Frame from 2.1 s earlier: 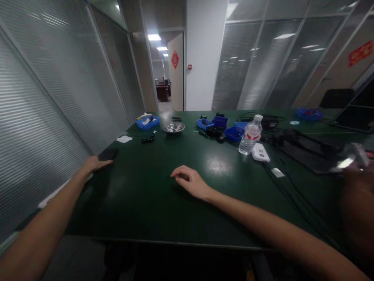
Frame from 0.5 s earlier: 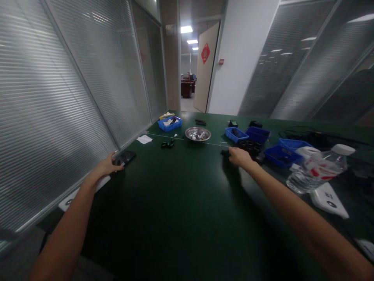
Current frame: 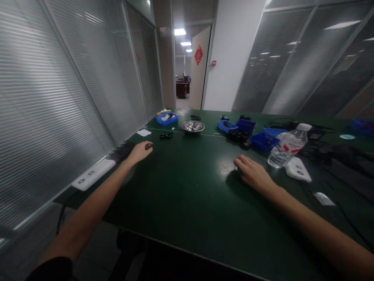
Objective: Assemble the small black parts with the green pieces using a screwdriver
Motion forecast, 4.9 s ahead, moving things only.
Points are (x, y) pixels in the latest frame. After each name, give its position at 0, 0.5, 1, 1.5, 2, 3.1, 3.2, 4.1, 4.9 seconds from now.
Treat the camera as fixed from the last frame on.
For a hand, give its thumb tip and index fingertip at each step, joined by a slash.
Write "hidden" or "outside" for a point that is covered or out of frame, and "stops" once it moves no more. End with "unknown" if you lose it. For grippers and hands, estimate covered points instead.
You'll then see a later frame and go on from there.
green-handled screwdriver: (238, 170) (242, 173) (241, 174) (240, 171) (240, 171) (247, 170) stops
small black plastic housing: (163, 137) (163, 137) (158, 139) (158, 141) (158, 141) (209, 184) (210, 185) (210, 190) (207, 180)
left hand: (151, 148)/(151, 143) (162, 138)/(161, 134) (160, 141)/(158, 140) (159, 143)/(158, 141) (159, 143)/(158, 141) (210, 190)/(213, 185) (210, 191)/(214, 185) (209, 196)/(218, 191) (207, 179)/(211, 171)
right hand: (243, 172)/(235, 165) (250, 175)/(238, 168) (245, 172)/(238, 168) (242, 172)/(238, 167) (243, 172)/(237, 167) (216, 190)/(214, 186) (216, 191)/(215, 186) (218, 199)/(217, 194) (214, 175)/(213, 179)

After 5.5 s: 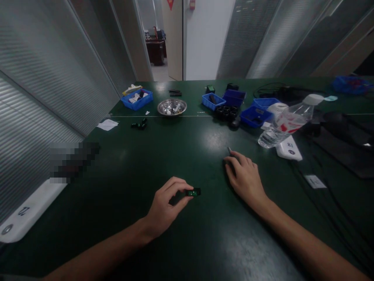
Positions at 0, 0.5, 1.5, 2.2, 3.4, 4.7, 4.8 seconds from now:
green-handled screwdriver: (232, 158) (225, 167) (219, 198) (204, 202) (208, 184) stops
small black plastic housing: (193, 192) (188, 183) (194, 195) (186, 207) (173, 198) stops
small green circuit piece: (192, 193) (193, 193) (193, 194) (187, 206) (188, 218) hidden hidden
left hand: (189, 198)/(193, 190) (184, 186)/(189, 182) (192, 201)/(195, 193) (184, 214)/(189, 206) (173, 205)/(180, 190) (169, 201)/(175, 189) (173, 208)/(179, 197)
right hand: (228, 167)/(225, 160) (230, 172)/(222, 163) (216, 208)/(208, 199) (202, 214)/(194, 202) (209, 190)/(200, 179) (209, 190)/(202, 181) (209, 190)/(202, 181)

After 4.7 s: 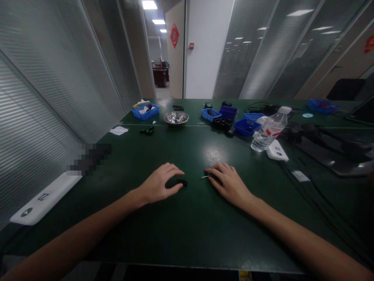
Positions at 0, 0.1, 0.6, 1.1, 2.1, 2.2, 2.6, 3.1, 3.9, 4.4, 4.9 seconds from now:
small black plastic housing: (182, 183) (182, 184) (158, 163) (129, 144) stops
left hand: (179, 183)/(184, 175) (182, 189)/(187, 182) (158, 167)/(163, 161) (128, 147)/(131, 139) unknown

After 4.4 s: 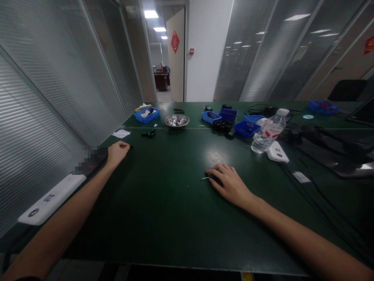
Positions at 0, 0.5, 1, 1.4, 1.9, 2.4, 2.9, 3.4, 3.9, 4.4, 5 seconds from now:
small black plastic housing: (130, 148) (130, 147) (130, 147) (130, 146) (181, 167) (197, 197) (198, 197) (200, 197) (198, 199) stops
left hand: (129, 147)/(129, 147) (129, 147)/(129, 145) (129, 148)/(129, 146) (130, 145)/(129, 145) (176, 167)/(179, 164) (195, 202)/(194, 193) (197, 204)/(198, 193) (197, 204)/(199, 193) (193, 206)/(196, 196) (197, 209)/(197, 196) (198, 209)/(199, 203)
right hand: (212, 179)/(206, 173) (212, 180)/(206, 173) (213, 179)/(206, 173) (213, 179)/(207, 174) (207, 185)/(201, 177) (200, 205)/(199, 198) (203, 202)/(202, 197) (204, 205)/(201, 194) (203, 207)/(202, 198) (204, 207)/(202, 200) (207, 206)/(202, 200)

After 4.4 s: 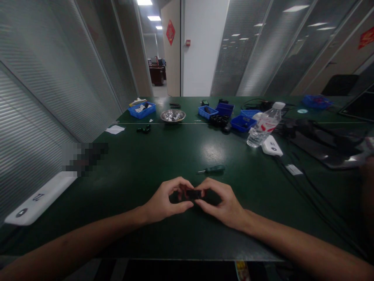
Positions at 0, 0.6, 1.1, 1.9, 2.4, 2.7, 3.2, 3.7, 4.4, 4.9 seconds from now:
green-handled screwdriver: (213, 169) (213, 169) (213, 169) (213, 169) (213, 169) (213, 169) (210, 173) (204, 186) stops
small black plastic housing: (193, 194) (194, 196) (194, 198) (191, 195) (194, 193) (192, 194) (184, 181) (184, 184) stops
small green circuit piece: hidden hidden hidden hidden hidden (192, 194) (187, 181) (187, 184) stops
left hand: (192, 205)/(193, 191) (193, 204)/(194, 198) (192, 203)/(194, 197) (186, 199)/(192, 193) (187, 194)/(192, 190) (190, 199)/(192, 192) (184, 185)/(187, 180) (184, 186)/(186, 182) stops
right hand: (199, 203)/(198, 196) (202, 202)/(196, 196) (201, 206)/(195, 196) (198, 201)/(195, 196) (198, 201)/(197, 193) (198, 201)/(196, 196) (213, 178)/(206, 171) (205, 191)/(200, 186) stops

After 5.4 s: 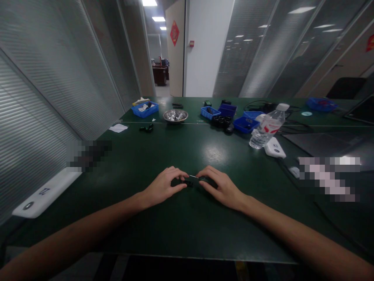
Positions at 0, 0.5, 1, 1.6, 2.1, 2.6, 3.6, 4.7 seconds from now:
green-handled screwdriver: (202, 179) (207, 172) stops
small black plastic housing: (186, 183) (186, 182) (186, 182) (186, 182) (176, 165) (135, 142) stops
left hand: (186, 186)/(189, 179) (171, 175)/(181, 166) unknown
right hand: (203, 183)/(198, 179) (208, 176)/(203, 171) stops

